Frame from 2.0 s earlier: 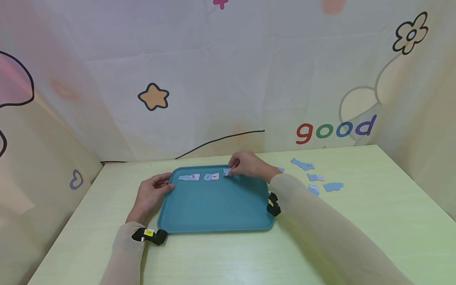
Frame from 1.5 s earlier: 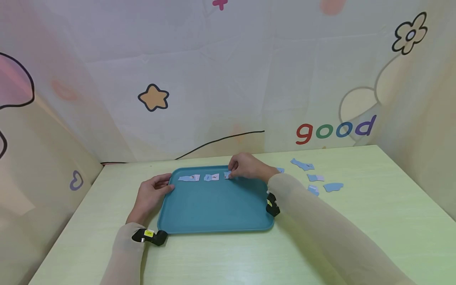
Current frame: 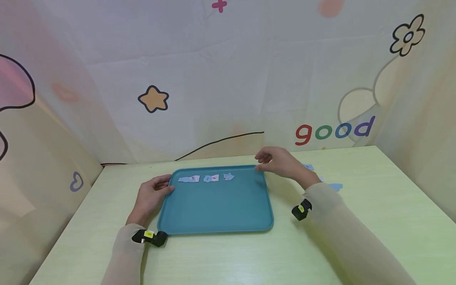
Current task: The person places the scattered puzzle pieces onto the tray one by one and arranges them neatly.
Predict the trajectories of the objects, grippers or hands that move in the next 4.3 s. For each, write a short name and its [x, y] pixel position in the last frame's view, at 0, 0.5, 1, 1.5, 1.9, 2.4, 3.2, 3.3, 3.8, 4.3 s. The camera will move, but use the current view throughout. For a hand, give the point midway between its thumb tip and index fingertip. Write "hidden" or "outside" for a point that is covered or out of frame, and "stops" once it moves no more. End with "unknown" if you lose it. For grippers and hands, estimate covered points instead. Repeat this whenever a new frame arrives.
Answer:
long blue puzzle piece: [308, 166] [308, 166] [308, 166] [308, 166] [308, 166] [302, 165] [302, 164] [302, 164] [301, 163] [296, 159]
right hand: [257, 163] [274, 161] [286, 159] [298, 160] [301, 163] [302, 166] [301, 166] [301, 166] [300, 166] [295, 162]

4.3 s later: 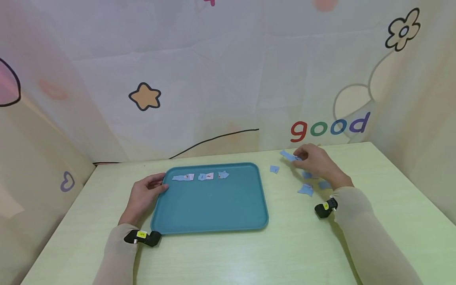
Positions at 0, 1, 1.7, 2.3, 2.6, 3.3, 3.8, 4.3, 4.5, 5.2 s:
long blue puzzle piece: [291, 157] [274, 159] [254, 166] [245, 172] [244, 172] stops
right hand: [291, 159] [276, 161] [259, 167] [249, 172] [248, 172] [246, 173] [247, 171] [260, 170] [268, 170] [294, 177]

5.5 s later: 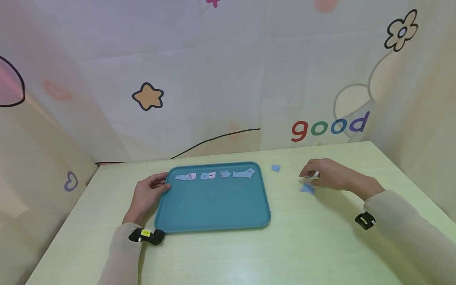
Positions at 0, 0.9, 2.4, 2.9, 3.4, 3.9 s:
wide blue and white puzzle piece with pointed corners: [308, 188] [305, 188] [304, 185] [298, 182] [281, 177] [258, 177]
right hand: [302, 179] [303, 186] [302, 185] [296, 180] [281, 176] [259, 177]

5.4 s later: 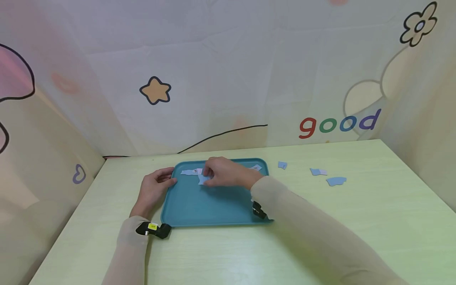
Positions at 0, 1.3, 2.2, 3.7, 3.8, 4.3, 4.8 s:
wide blue and white puzzle piece with pointed corners: [204, 180] [185, 185] stops
right hand: [209, 178] [191, 182] [198, 183] [248, 170] [251, 168] [272, 160] [294, 158]

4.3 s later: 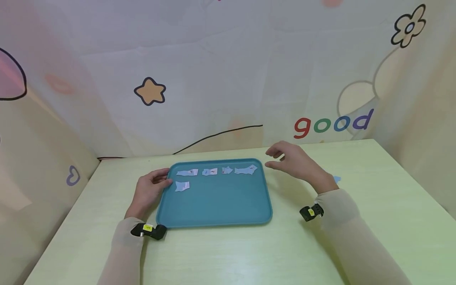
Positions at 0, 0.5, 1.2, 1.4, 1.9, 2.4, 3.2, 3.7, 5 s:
rectangular blue and white puzzle piece: [313, 171] [313, 171] [313, 171] [313, 172] [313, 171] [312, 170] [312, 169] [309, 162] [278, 165]
right hand: [267, 160] [289, 157] [309, 164] [311, 167] [311, 170] [311, 170] [311, 170] [308, 163] [280, 165]

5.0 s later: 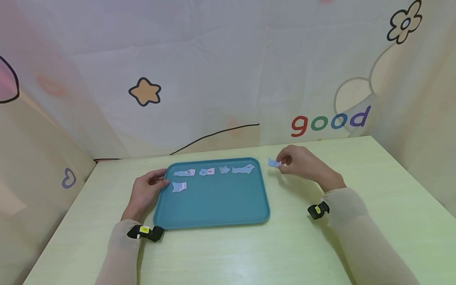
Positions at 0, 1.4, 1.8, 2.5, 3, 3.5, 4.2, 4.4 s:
rectangular blue and white puzzle piece: [275, 164] [219, 168] [211, 172] [202, 179] [198, 183] stops
right hand: [277, 164] [226, 168] [218, 172] [209, 176] [206, 181] [205, 181] [209, 178] [212, 177]

